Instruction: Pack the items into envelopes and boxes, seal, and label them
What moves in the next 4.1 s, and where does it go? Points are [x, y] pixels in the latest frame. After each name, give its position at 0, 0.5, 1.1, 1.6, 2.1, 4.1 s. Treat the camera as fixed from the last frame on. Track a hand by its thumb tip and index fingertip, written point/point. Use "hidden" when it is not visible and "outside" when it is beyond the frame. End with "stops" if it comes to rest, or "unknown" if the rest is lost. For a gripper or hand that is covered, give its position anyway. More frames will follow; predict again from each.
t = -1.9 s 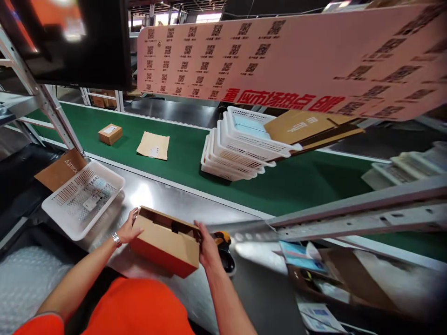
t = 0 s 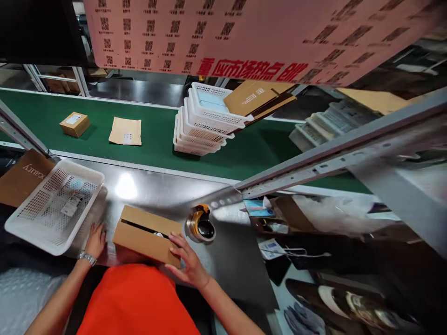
brown cardboard box: [147, 235] [149, 241] [145, 249] [147, 246] [148, 242] [155, 248]
yellow tape dispenser: [200, 224] [200, 224] [200, 224] [200, 224] [200, 224] [162, 241]
left hand: [110, 229]/[108, 222] [130, 237]/[129, 231] [128, 244]/[117, 226] [132, 233]/[124, 221] [135, 231]/[131, 222] [144, 219]/[139, 233]
right hand: [168, 265]/[168, 251] [174, 246]/[170, 239] [153, 257]/[141, 240] [147, 255]/[146, 231] [163, 240]/[181, 224] [169, 243]/[163, 240]

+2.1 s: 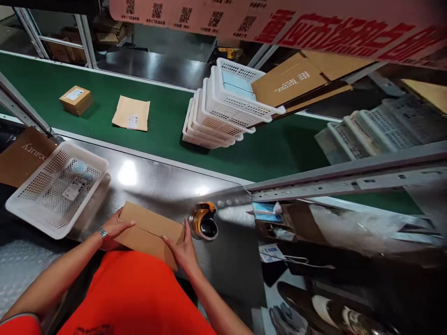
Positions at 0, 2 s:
brown cardboard box: [149, 234] [157, 244]
yellow tape dispenser: [204, 221] [164, 238]
left hand: [137, 223]/[133, 213] [147, 213]/[141, 226]
right hand: [164, 235]/[185, 219] [173, 243]/[166, 237]

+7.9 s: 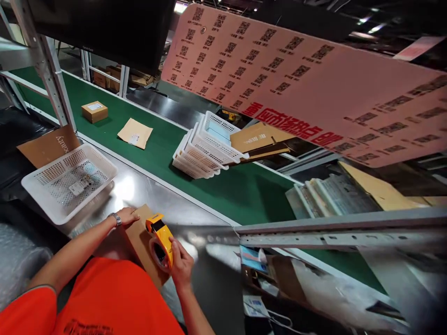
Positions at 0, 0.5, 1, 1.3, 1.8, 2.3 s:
brown cardboard box: [145, 246] [149, 246] [146, 246] [146, 245] [142, 237] [144, 241]
left hand: [140, 216]/[139, 217] [154, 216]/[148, 227] [151, 221]/[147, 227] [141, 210]/[140, 216] [128, 198]/[126, 204] [134, 206]/[129, 213]

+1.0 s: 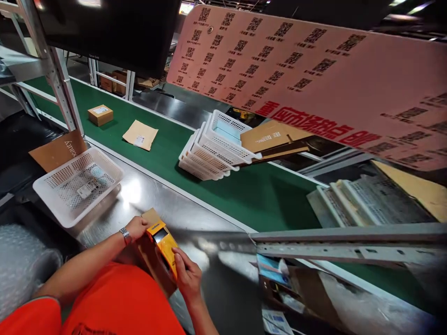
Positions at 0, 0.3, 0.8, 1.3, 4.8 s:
brown cardboard box: [154, 253] [154, 252] [150, 243] [151, 248] [165, 234]
yellow tape dispenser: [166, 249] [166, 246] [164, 249] [164, 248] [211, 264]
left hand: [159, 227]/[154, 233] [149, 215]/[147, 221] [135, 202]/[133, 208] [141, 210]/[136, 217] [92, 184]/[86, 179]
right hand: [176, 255]/[170, 250] [167, 263]/[169, 246] [165, 258]/[166, 247] [164, 255]/[163, 243] [181, 254]/[188, 247]

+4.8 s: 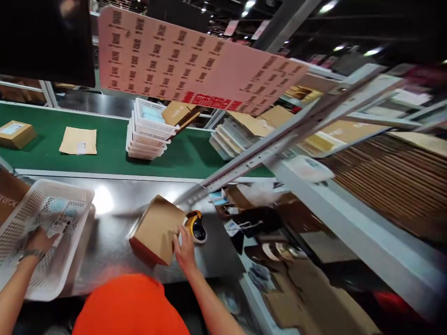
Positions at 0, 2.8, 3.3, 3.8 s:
brown cardboard box: [158, 230] [161, 221] [174, 226] [175, 225]
yellow tape dispenser: [196, 228] [198, 238] [206, 251] [212, 274]
white shipping label: [56, 232] [158, 214] hidden hidden
left hand: [58, 229]/[47, 228] [145, 211]/[141, 208] [196, 225]/[186, 213] [198, 238]/[191, 219]
right hand: [176, 236]/[177, 225] [196, 232]/[195, 232] [204, 242]/[194, 239] [206, 262]/[196, 259]

